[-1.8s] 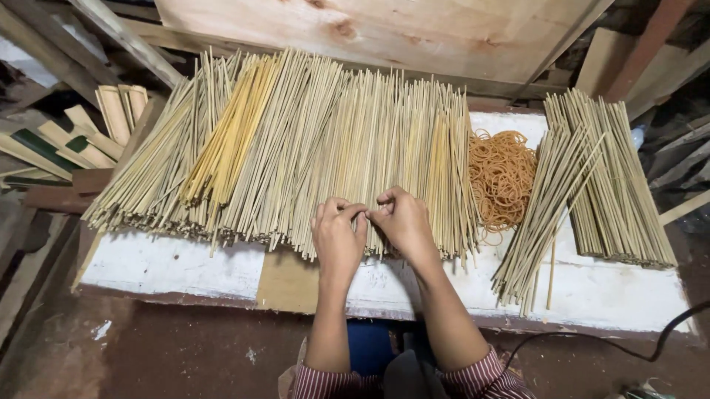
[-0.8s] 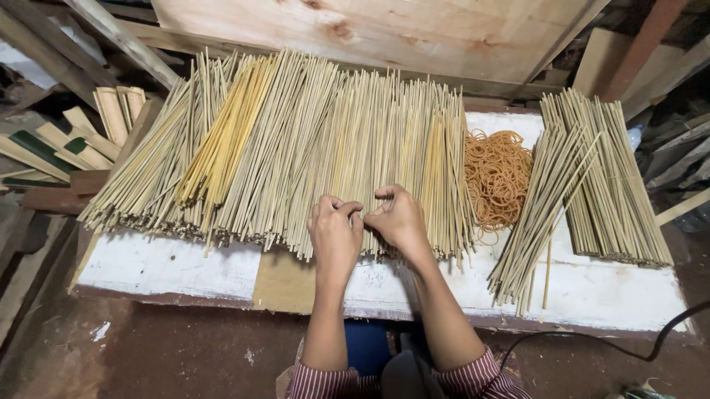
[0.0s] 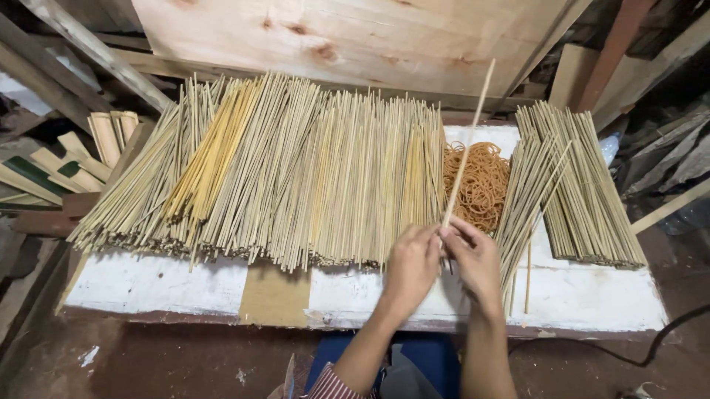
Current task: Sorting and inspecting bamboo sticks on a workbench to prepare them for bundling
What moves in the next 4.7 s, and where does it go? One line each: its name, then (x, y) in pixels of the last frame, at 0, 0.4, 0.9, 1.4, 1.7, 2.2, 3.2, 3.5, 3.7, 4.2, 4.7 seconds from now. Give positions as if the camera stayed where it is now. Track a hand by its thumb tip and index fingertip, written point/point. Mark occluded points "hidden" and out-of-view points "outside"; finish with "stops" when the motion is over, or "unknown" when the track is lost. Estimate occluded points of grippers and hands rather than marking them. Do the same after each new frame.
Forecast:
thin bamboo stick: (468, 150) (522, 216) hidden hidden hidden hidden hidden hidden hidden hidden hidden
thin bamboo stick: hidden hidden hidden hidden hidden (382, 174) (511, 208) hidden hidden hidden hidden
left hand: (440, 243)/(444, 232) (500, 282)/(506, 268) (369, 235)/(368, 227) (371, 237)/(371, 228) (372, 238)/(373, 228) (377, 236)/(379, 233) (477, 266)/(480, 255) (373, 230)/(374, 224) (375, 232)/(375, 229) (376, 236)/(373, 236) (373, 236)/(371, 237)
right hand: (437, 234)/(444, 218) (503, 266)/(515, 252) (380, 230)/(382, 222) (377, 231)/(388, 222) (376, 232)/(385, 225) (385, 236)/(389, 227) (483, 238)/(498, 229) (381, 225)/(377, 216) (384, 227)/(378, 220) (388, 230)/(390, 221) (389, 228)/(392, 215)

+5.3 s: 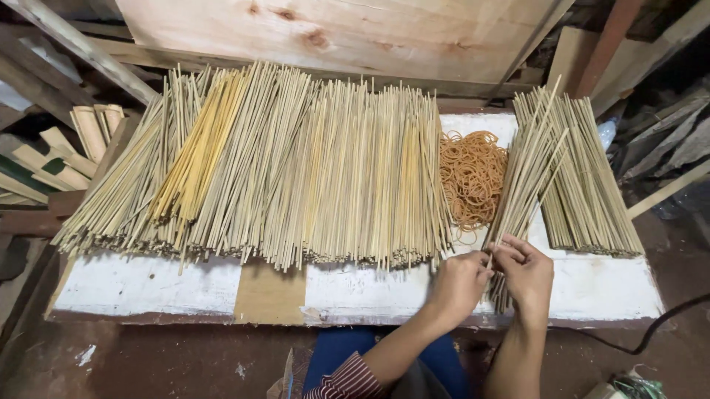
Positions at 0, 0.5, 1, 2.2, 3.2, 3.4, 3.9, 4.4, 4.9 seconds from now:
thin bamboo stick: hidden hidden hidden hidden hidden hidden (376, 168) (371, 167) (486, 165)
left hand: (489, 277)/(488, 268) (377, 228)/(378, 220) (362, 232)/(363, 229) (391, 242)/(388, 221) (365, 237)/(361, 231) (357, 237)/(357, 232) (370, 234)/(366, 235) (372, 231)/(376, 223) (482, 268)/(476, 247)
right hand: (493, 251)/(503, 235) (446, 239)/(449, 223) (375, 223)/(368, 215) (380, 222)/(380, 213) (384, 231)/(384, 220) (368, 230)/(371, 214) (382, 231)/(386, 213) (378, 223)/(389, 223) (472, 244)/(483, 232)

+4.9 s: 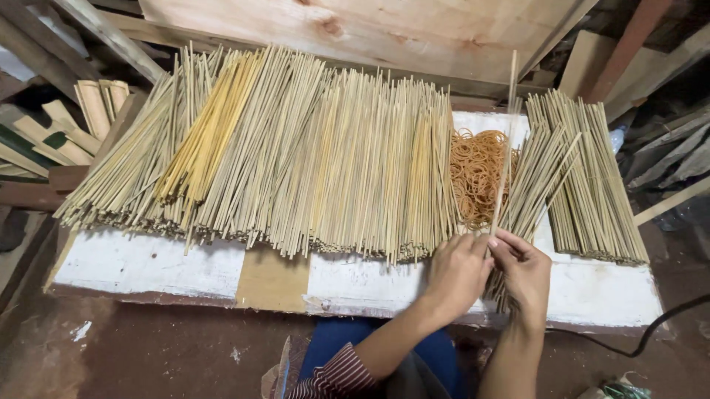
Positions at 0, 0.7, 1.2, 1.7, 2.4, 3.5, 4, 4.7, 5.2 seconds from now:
thin bamboo stick: hidden hidden hidden hidden hidden hidden hidden (401, 175) (421, 144)
left hand: (492, 263)/(488, 242) (389, 235)/(379, 227) (370, 226)/(367, 215) (371, 229)/(371, 218) (373, 228)/(375, 215) (441, 233)/(438, 231) (378, 216)/(378, 215) (379, 211)/(373, 214) (387, 218)/(388, 212)
right hand: (483, 239)/(494, 228) (400, 215)/(400, 204) (387, 211)/(382, 201) (385, 214)/(383, 204) (396, 212)/(403, 193) (454, 224)/(459, 217) (403, 206)/(409, 194) (405, 214)/(412, 198) (398, 195)/(398, 183)

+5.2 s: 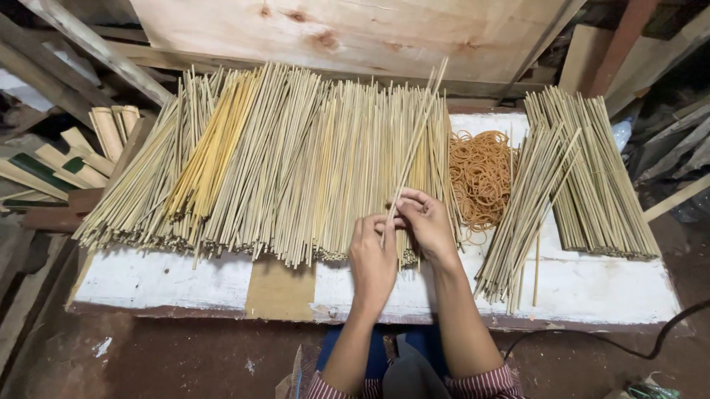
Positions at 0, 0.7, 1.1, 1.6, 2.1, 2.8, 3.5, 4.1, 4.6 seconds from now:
loose bunch of bamboo sticks: (526, 212) (526, 212) (526, 207) (535, 210) (535, 215) (565, 178) (535, 196) (558, 190) (590, 135)
left hand: (385, 224)/(386, 218) (517, 275)/(509, 269) (524, 284)/(496, 241) (552, 294)/(504, 237) (542, 277)/(515, 252) (529, 285)/(516, 237) (516, 176)/(521, 156) (469, 157)/(471, 149) (615, 189)/(580, 153)
right hand: (395, 201)/(395, 189) (513, 247)/(524, 238) (541, 247)/(545, 245) (542, 236)/(538, 246) (528, 224)/(521, 245) (508, 228)/(506, 226) (503, 246)/(503, 239) (518, 244)/(516, 235) (508, 233)/(517, 219)

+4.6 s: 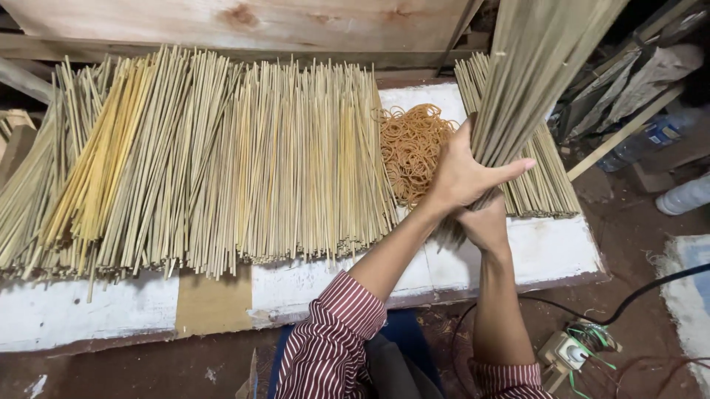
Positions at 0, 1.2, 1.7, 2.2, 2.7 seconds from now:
loose bunch of bamboo sticks: (508, 111) (521, 168) (314, 255) (263, 301) (255, 276)
left hand: (530, 168)/(498, 131) (519, 208)/(500, 193) (392, 340)/(373, 329) (310, 290)/(309, 275) (296, 262)/(284, 239)
right hand: (443, 216)/(451, 202) (426, 222)/(431, 217) (409, 259)/(406, 244) (369, 229)/(368, 231) (380, 134)/(378, 124)

